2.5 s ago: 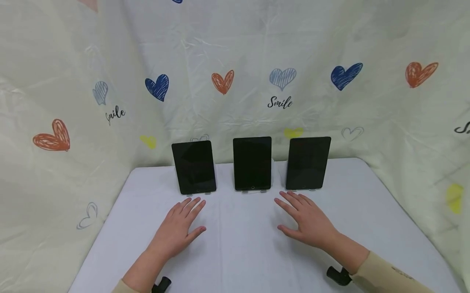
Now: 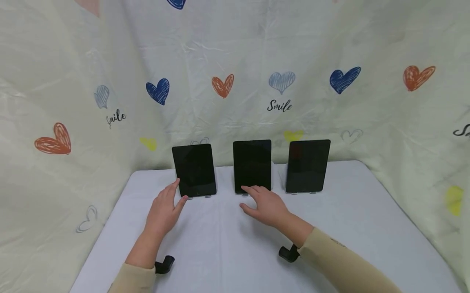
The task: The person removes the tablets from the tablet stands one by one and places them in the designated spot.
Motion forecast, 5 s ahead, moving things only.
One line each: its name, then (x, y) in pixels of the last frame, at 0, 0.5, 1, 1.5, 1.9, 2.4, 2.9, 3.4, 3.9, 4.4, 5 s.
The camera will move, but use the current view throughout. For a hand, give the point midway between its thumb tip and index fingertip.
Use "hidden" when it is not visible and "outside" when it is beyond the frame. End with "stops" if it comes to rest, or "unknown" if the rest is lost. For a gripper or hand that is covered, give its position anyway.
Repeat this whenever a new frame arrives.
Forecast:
black tablet: (195, 170) (195, 170) (195, 170) (195, 170) (195, 172) (195, 171) (195, 172) (194, 173) (194, 173) (196, 172) (198, 185)
left hand: (189, 189) (188, 187) (186, 181) (184, 174) (184, 170) (185, 170) (181, 172) (180, 172) (180, 170) (181, 171) (182, 181)
right hand: (248, 198) (239, 190) (232, 182) (226, 174) (221, 169) (218, 167) (218, 168) (218, 167) (218, 166) (221, 165) (223, 176)

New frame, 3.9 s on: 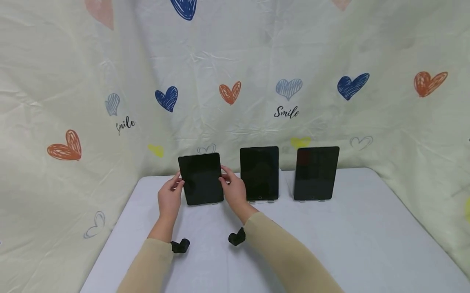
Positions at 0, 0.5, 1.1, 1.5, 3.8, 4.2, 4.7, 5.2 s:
black tablet: (201, 179) (203, 178) (205, 191) (204, 205) (200, 242) stops
left hand: (187, 176) (188, 177) (189, 187) (187, 199) (187, 235) (186, 235) (187, 233) (186, 225)
right hand: (225, 172) (227, 171) (230, 182) (228, 194) (227, 231) (227, 232) (229, 230) (237, 225)

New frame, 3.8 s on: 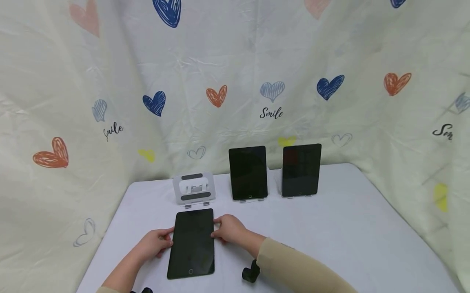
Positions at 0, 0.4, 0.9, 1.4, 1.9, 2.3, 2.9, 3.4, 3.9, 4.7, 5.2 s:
left hand: (179, 237) (178, 237) (179, 235) (178, 227) (196, 212) (207, 207) (219, 198) (226, 191) (233, 185) (237, 170) (237, 170)
right hand: (218, 230) (218, 231) (220, 229) (228, 223) (242, 215) (255, 208) (276, 195) (280, 187) (276, 179) (270, 167) (270, 168)

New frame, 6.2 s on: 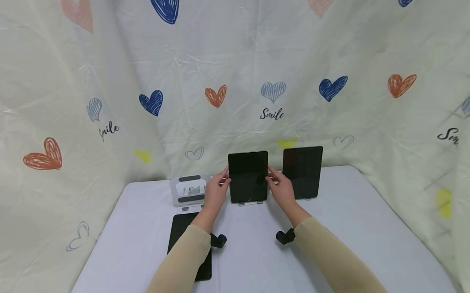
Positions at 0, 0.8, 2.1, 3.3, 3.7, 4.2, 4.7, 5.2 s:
black tablet: (248, 177) (251, 179) (256, 213) (261, 235) stops
left hand: (236, 172) (239, 174) (241, 205) (245, 230) (245, 232) stops
right hand: (273, 171) (277, 174) (281, 203) (283, 224) stops

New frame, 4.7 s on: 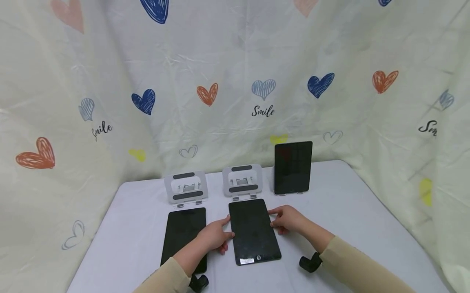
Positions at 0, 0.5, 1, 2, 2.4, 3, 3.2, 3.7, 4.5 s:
left hand: (239, 228) (238, 228) (237, 230) (254, 208) (263, 189) (278, 173) (280, 169) (282, 163) (283, 165)
right hand: (275, 220) (275, 221) (278, 217) (299, 197) (309, 182) (318, 167) (319, 165) (316, 160) (320, 161)

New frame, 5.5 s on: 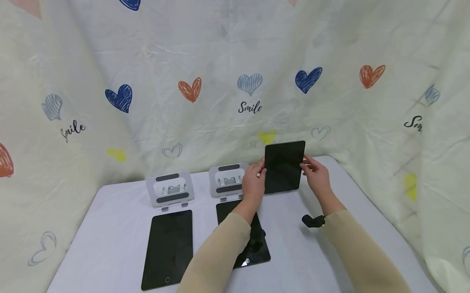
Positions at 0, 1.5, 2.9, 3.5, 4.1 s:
black tablet: (283, 167) (295, 204) (299, 223) (299, 224) hidden
left hand: (272, 163) (280, 194) (282, 220) (283, 222) unknown
right hand: (310, 158) (317, 189) (319, 209) (319, 209) unknown

